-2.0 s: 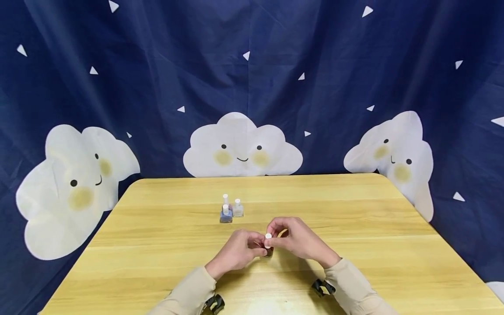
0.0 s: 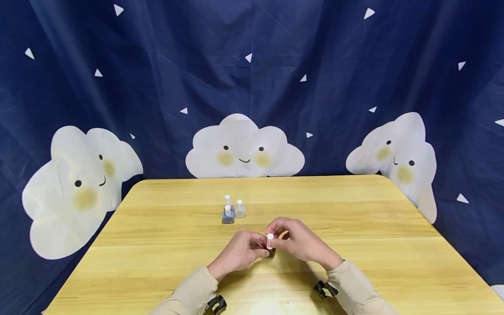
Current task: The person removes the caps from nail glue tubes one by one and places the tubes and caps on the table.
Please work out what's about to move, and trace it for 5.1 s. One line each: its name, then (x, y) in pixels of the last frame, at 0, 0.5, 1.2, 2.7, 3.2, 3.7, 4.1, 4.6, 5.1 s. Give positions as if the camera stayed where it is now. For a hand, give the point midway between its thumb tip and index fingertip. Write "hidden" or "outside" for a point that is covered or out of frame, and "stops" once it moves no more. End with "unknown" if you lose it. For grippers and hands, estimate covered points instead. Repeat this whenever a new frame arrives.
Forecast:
white cap with dark red brush: (270, 239) (271, 239) (270, 239) (270, 239) (270, 238) (270, 239) (271, 238) (275, 237) (280, 234)
right hand: (266, 242) (267, 244) (265, 244) (266, 242) (266, 244) (266, 240) (266, 244) (272, 240) (284, 237)

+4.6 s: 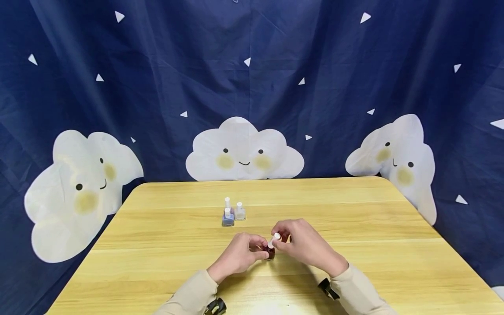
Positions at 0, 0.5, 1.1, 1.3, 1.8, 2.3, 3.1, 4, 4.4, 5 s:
dark red nail polish bottle: (270, 253) (270, 252) (269, 251) (269, 250) (268, 249) (268, 247) (277, 237) (282, 221) stops
white cap with dark red brush: (275, 239) (279, 236) (281, 222) (283, 218) (284, 224) (281, 235) (290, 230) (292, 217) stops
left hand: (268, 257) (268, 257) (268, 254) (267, 254) (266, 253) (266, 252) (275, 241) (280, 223) stops
right hand: (271, 242) (283, 239) (287, 228) (284, 224) (282, 231) (278, 242) (284, 237) (289, 221) stops

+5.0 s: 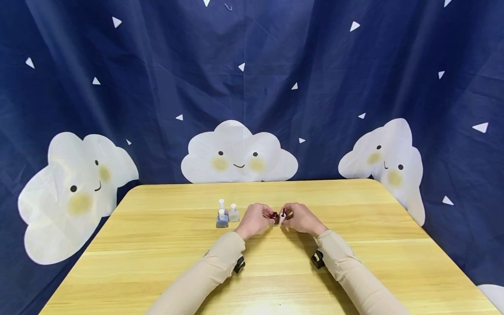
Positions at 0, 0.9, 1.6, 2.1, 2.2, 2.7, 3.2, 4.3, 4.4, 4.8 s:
blue nail polish bottle with white cap: (222, 220) (222, 220) (223, 220) (223, 221) (225, 223) (230, 234) (241, 244) (259, 267) stops
left hand: (273, 220) (217, 222) (217, 222) (218, 225) (219, 227) (224, 237) (236, 248) (256, 273) stops
right hand: (280, 223) (291, 218) (276, 229) (274, 234) (274, 234) (271, 239) (265, 244) (254, 262) stops

